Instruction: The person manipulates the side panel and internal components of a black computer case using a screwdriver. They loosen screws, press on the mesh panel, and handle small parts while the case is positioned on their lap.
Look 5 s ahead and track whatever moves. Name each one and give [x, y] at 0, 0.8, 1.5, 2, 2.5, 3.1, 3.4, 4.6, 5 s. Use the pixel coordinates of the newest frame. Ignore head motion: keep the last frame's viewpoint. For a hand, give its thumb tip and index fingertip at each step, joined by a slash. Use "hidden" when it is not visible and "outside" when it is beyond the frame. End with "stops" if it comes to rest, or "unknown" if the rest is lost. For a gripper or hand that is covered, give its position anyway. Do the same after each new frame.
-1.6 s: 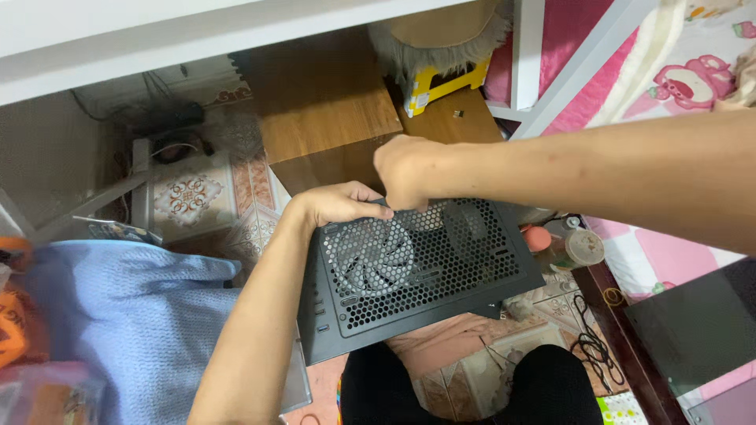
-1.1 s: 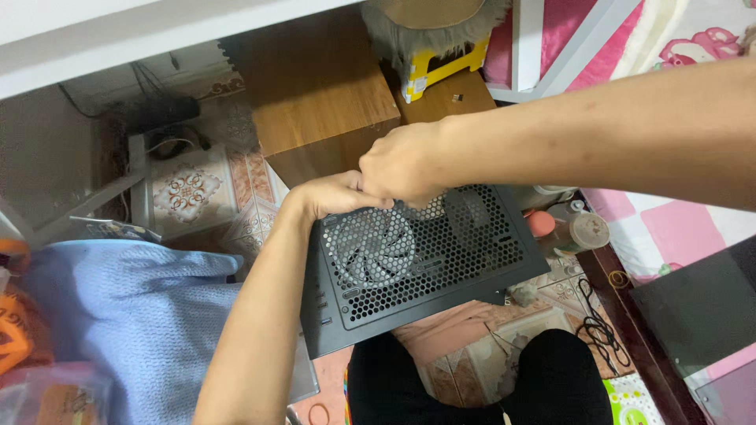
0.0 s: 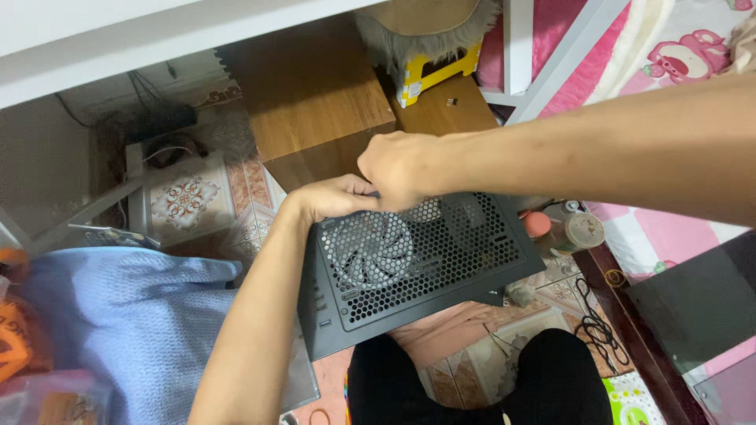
black computer case: [418, 257] [411, 252] [407, 249] [407, 249] [407, 249] [404, 250] [405, 252] hidden hidden
black-handled screwdriver: hidden [549, 204] [532, 312] [479, 318] [477, 319] [508, 326] [505, 330] [501, 335] [496, 332]
left hand: [395, 208]/[396, 209] [377, 169]/[384, 211] [222, 373]/[250, 389] outside [247, 400]/[251, 395] [314, 179]/[331, 214] [354, 195]/[328, 219] unknown
right hand: [381, 203]/[394, 196] [536, 193]/[523, 207] [514, 316]/[517, 314] [463, 325]/[469, 324] [468, 320]/[475, 320] [486, 326]/[486, 332] [482, 328]/[484, 331] [488, 341]/[495, 346] [482, 338]/[487, 336]

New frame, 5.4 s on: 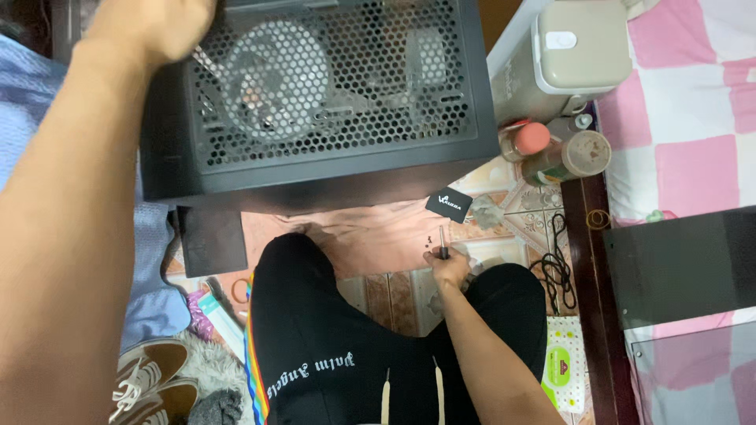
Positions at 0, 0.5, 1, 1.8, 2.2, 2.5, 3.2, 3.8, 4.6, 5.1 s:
black computer case: hidden [330, 97] [331, 108] [335, 116] [337, 115] [331, 112] [331, 113] [339, 115] [349, 117] [341, 115]
black-handled screwdriver: [443, 248] [471, 246] [630, 165] outside outside outside [162, 5] [173, 28] [163, 32] [155, 29]
right hand: [426, 255]/[434, 251] [452, 245]/[464, 255] [576, 144]/[574, 153] [179, 3]/outside [175, 9]/[161, 5] [163, 5]/[147, 7] [171, 7]/[159, 13] [199, 16]/[198, 19] [183, 27]/[191, 15] [177, 27]/[193, 19]

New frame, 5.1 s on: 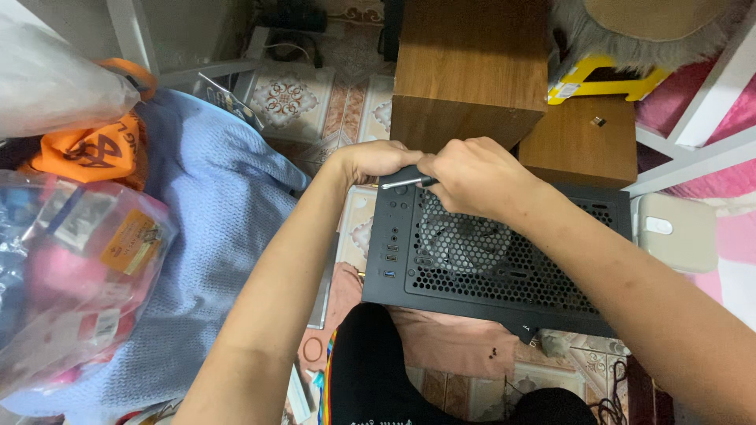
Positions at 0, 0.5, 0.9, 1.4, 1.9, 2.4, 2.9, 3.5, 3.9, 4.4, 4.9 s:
black-handled screwdriver: [416, 182] [427, 172] [438, 165] [456, 167] [438, 179] [448, 168] [431, 186] [426, 193] [421, 200] [418, 200] [442, 202]
left hand: [436, 160]/[415, 179] [432, 164]/[415, 183] [428, 167]/[418, 181] [429, 178]/[422, 186] [428, 174]/[416, 183] [433, 165]/[417, 180] [432, 174]/[418, 183] [431, 176]/[419, 183] [430, 178]/[419, 184] stops
right hand: [433, 186]/[445, 183] [426, 181]/[448, 187] [429, 178]/[455, 183] [450, 190]/[447, 181] [443, 189]/[435, 185] [445, 185]/[440, 178] [444, 188]/[433, 187] [439, 199]/[434, 183] [442, 202]/[440, 189] [444, 203]/[443, 192] [451, 208]/[441, 194]

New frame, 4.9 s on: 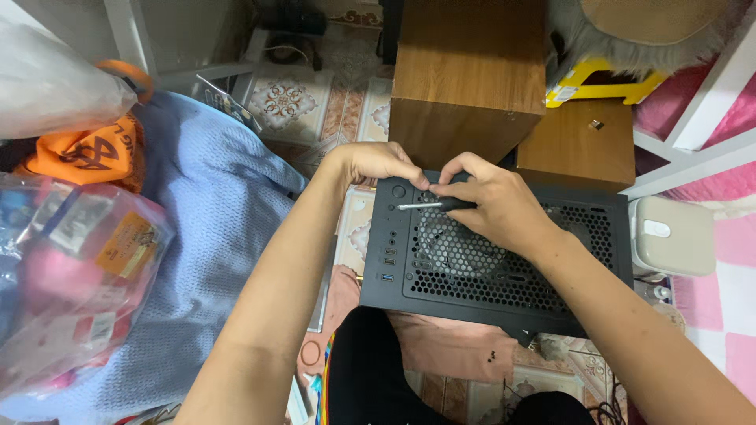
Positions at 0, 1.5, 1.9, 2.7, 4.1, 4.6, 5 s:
black-handled screwdriver: [439, 204] [439, 181] [434, 180] [437, 179] hidden hidden hidden
right hand: [448, 211]/[438, 197] [464, 176]/[453, 171] [448, 169]/[463, 167] [455, 162]/[471, 169] [450, 174]/[446, 176] [444, 169]/[463, 174] [441, 184]/[438, 178]

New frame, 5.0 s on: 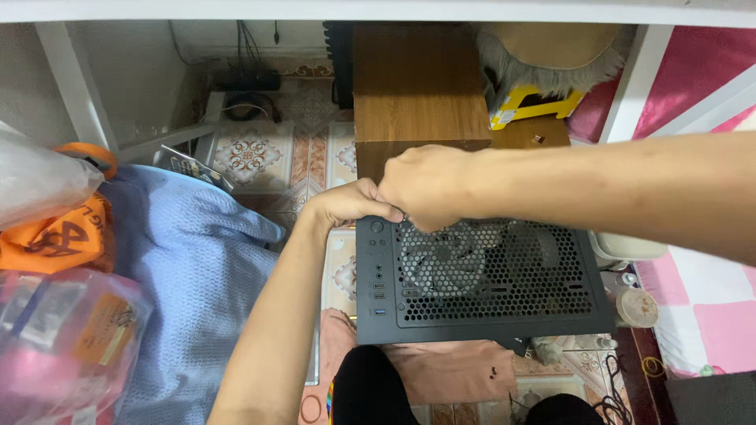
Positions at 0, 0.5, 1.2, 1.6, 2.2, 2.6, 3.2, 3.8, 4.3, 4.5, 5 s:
black-handled screwdriver: hidden [409, 212] [407, 208] [427, 210] [588, 292] [602, 395] outside outside [530, 373] [505, 370] [551, 407]
left hand: [402, 215]/[398, 216] [404, 214]/[401, 214] [398, 211]/[394, 212] [400, 212]/[395, 221] [409, 208]/[391, 230] [418, 220]/[404, 230] [493, 221]/[470, 228] [355, 196]/[355, 196] outside outside outside
right hand: [413, 211]/[410, 206] [417, 207]/[414, 198] [413, 207]/[424, 213] [433, 195]/[438, 200] [608, 310]/[571, 282] [616, 410]/[581, 375] outside outside [522, 384]/[521, 368] [493, 372]/[499, 374] [525, 403]/[520, 402]

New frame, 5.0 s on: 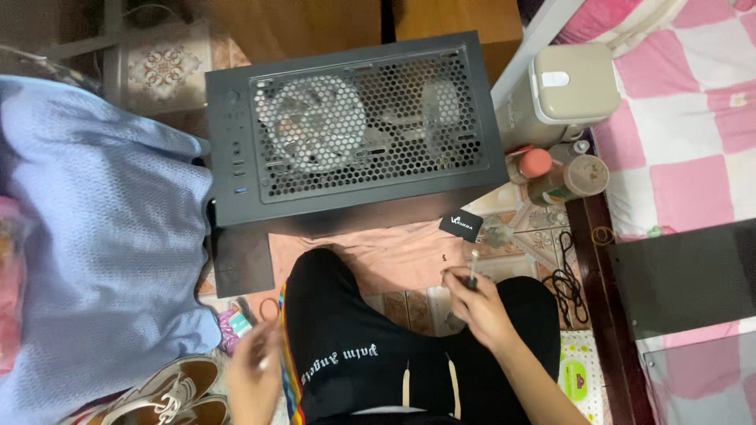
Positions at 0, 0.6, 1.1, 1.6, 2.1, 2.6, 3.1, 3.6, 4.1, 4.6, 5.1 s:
black-handled screwdriver: [471, 280] outside [564, 300] [464, 262] [473, 263] [431, 352] [367, 331] [294, 314] [337, 319] [327, 280] [253, 163]
small black screw: hidden hidden hidden hidden hidden hidden hidden [236, 283] [246, 326] [240, 285] [245, 176]
left hand: [279, 342]/[277, 329] outside [403, 308]/[395, 307] [445, 263]/[446, 258] [427, 291]/[425, 280] [337, 410]/[332, 386] [274, 355]/[281, 345] [230, 295]/[230, 281] [243, 339]/[252, 323] [236, 295]/[244, 278] [250, 190]/[241, 162]
right hand: [445, 279]/[442, 279] outside [534, 298]/[543, 290] [451, 265]/[455, 257] [459, 259]/[464, 255] [382, 354]/[381, 350] [318, 337]/[315, 330] [287, 335]/[264, 297] [337, 325]/[321, 306] [313, 288]/[304, 272] [254, 167]/[254, 169]

